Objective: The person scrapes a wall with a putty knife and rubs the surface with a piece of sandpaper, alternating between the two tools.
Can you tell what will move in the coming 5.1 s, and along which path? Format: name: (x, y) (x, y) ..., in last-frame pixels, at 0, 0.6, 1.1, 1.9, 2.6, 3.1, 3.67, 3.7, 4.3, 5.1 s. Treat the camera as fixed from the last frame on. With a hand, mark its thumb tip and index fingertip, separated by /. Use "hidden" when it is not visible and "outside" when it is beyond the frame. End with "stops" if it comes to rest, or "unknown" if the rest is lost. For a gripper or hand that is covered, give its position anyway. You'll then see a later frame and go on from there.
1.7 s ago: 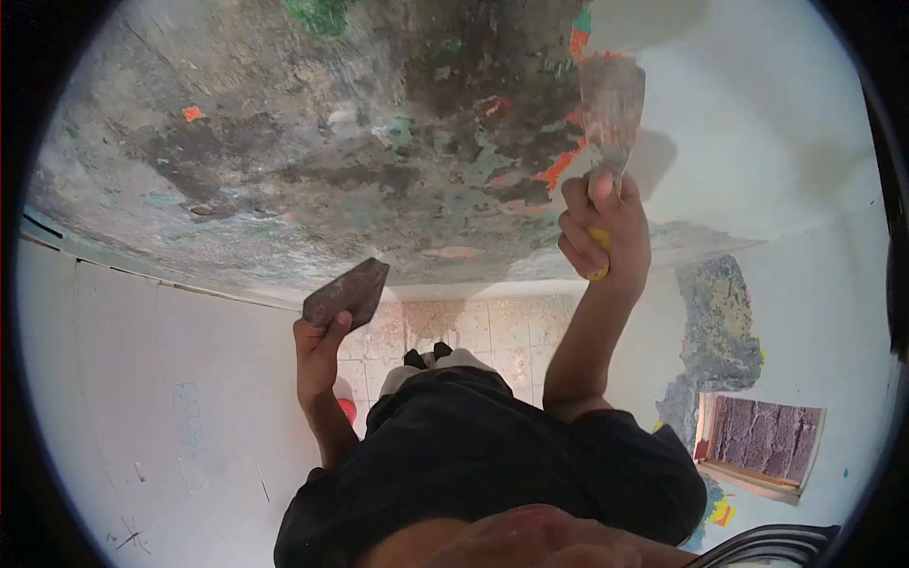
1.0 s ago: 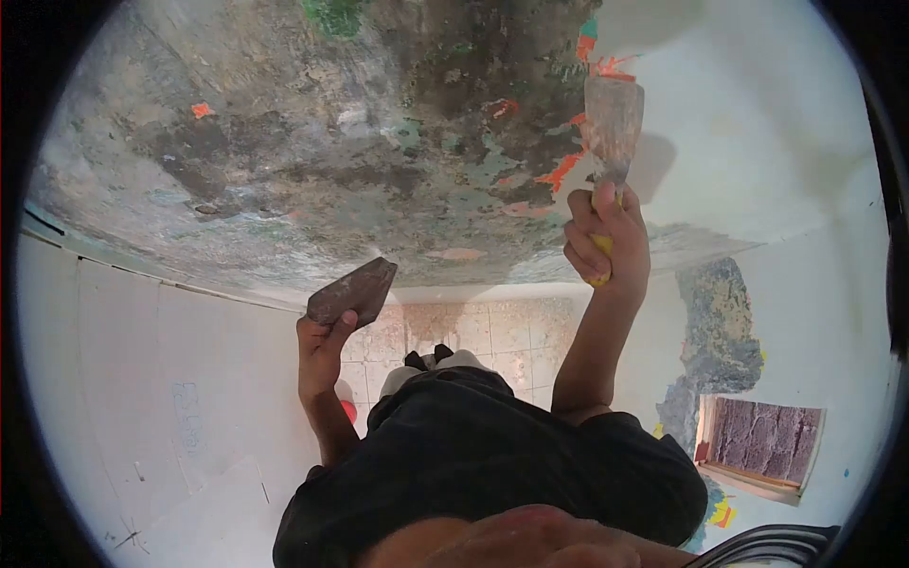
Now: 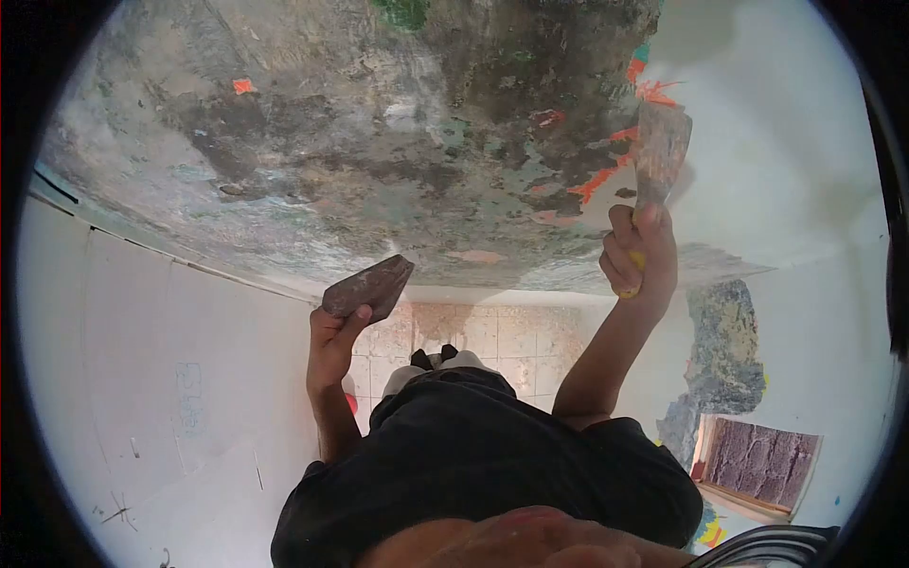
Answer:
putty knife with yellow handle: (653, 192) (650, 186) (646, 191) (648, 190) (654, 176) (654, 180) (648, 195) (648, 189) (640, 170) (637, 179)
brown and blue sandpaper piece: (369, 290) (375, 291) (378, 295) (381, 299) (379, 300) (395, 293) (387, 299) stops
left hand: (366, 307)/(370, 289) (372, 311)/(377, 292) (376, 311)/(379, 293) (377, 313)/(381, 294) (376, 317)/(380, 297) (391, 314)/(395, 294) (381, 318)/(386, 299) stops
right hand: (659, 202)/(638, 211) (652, 197)/(636, 214) (651, 192)/(636, 209) (649, 189)/(635, 199) (653, 184)/(631, 180) (652, 184)/(623, 151) (653, 191)/(627, 190) (652, 189)/(625, 179) (642, 173)/(610, 130) (638, 172)/(607, 140)

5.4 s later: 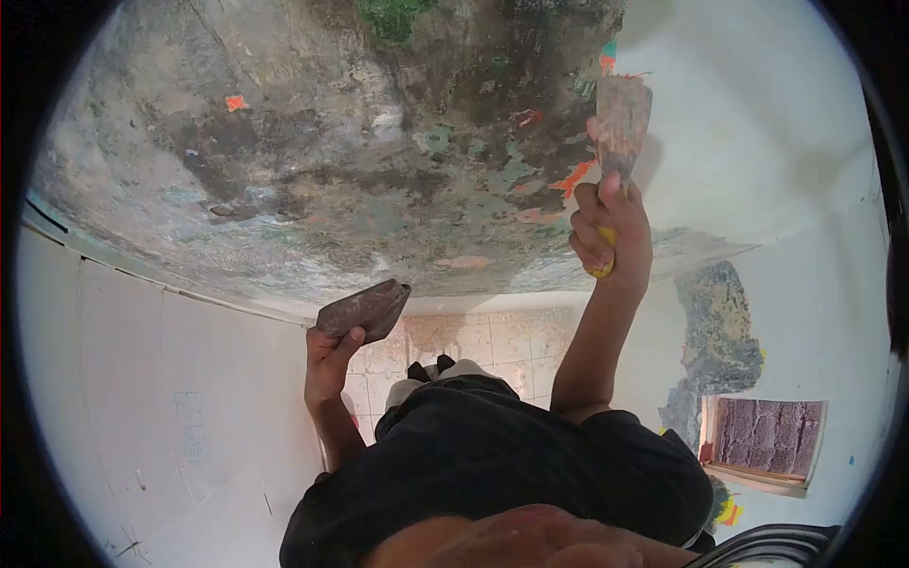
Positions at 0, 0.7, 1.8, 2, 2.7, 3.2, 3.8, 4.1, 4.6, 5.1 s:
putty knife with yellow handle: (615, 168) (615, 178) (615, 141) (612, 156) (620, 165) (619, 157) (626, 137) (627, 141) (629, 123) (471, 311)
brown and blue sandpaper piece: (364, 312) (368, 314) (364, 311) (357, 321) (367, 324) (370, 331) (367, 321) (375, 321) (382, 313) outside
left hand: (362, 329)/(365, 309) (364, 331)/(367, 309) (359, 331)/(359, 312) (353, 337)/(354, 316) (365, 341)/(366, 318) (367, 347)/(370, 325) (364, 341)/(366, 319) (372, 342)/(373, 318) (379, 330)/(385, 309) outside
right hand: (619, 165)/(589, 128) (620, 172)/(587, 137) (622, 145)/(587, 105) (624, 153)/(591, 110) (628, 161)/(595, 120) (629, 149)/(592, 107) (639, 141)/(596, 97) (640, 137)/(599, 90) (631, 134)/(591, 84) (457, 320)/(456, 317)

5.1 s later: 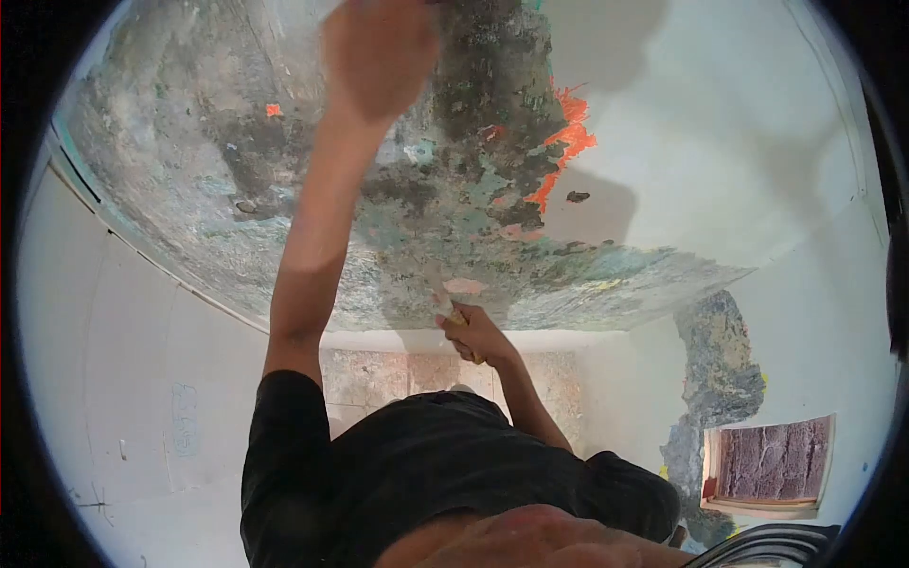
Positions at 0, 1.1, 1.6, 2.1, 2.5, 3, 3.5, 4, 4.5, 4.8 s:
putty knife with yellow handle: (453, 312) (480, 316) (529, 299) (563, 267) (566, 204) (567, 205) (563, 200) (566, 203) stops
brown and blue sandpaper piece: (405, 11) outside (572, 140) (458, 247) (397, 280) (407, 268) stops
left hand: (424, 4)/outside (495, 25)/outside (558, 158)/(589, 134) (459, 275)/(458, 239) (407, 294)/(408, 299) (419, 285)/(419, 298) (419, 283)/(420, 286) (414, 287)/(414, 280) (413, 272)/(419, 276) (411, 281)/(417, 282)
right hand: (439, 317)/(440, 319) (473, 314)/(477, 286) (520, 309)/(529, 282) (551, 281)/(546, 268) (567, 219)/(556, 203) (569, 220)/(551, 207) (565, 214)/(549, 200) (568, 214)/(554, 202) (571, 215)/(554, 202) (568, 220)/(556, 219)

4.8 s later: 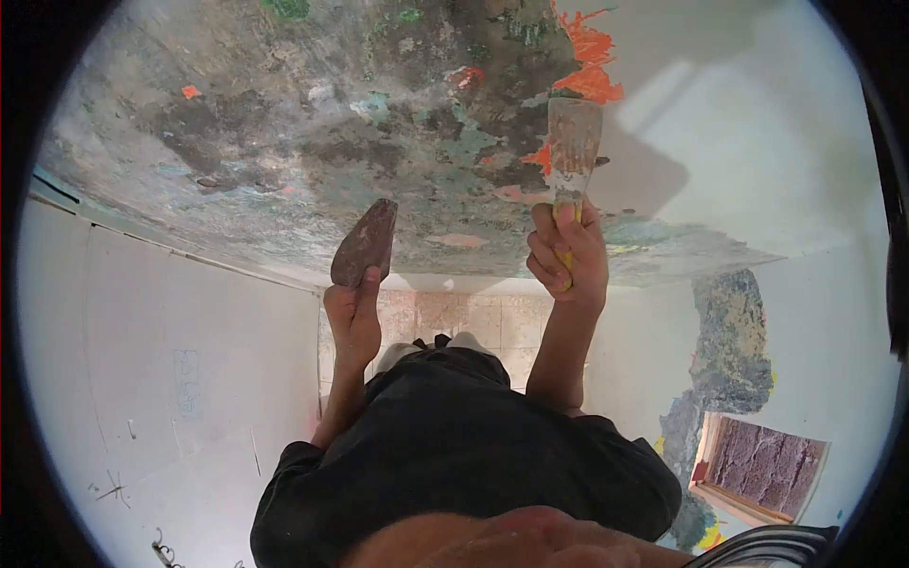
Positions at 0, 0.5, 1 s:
brown and blue sandpaper piece: (365, 246) (353, 259) (341, 276)
left hand: (370, 269)/(381, 266) (358, 281)/(367, 276) (344, 296)/(353, 290)
right hand: (573, 205)/(556, 201) (574, 204)/(557, 206) (572, 196)/(554, 180)

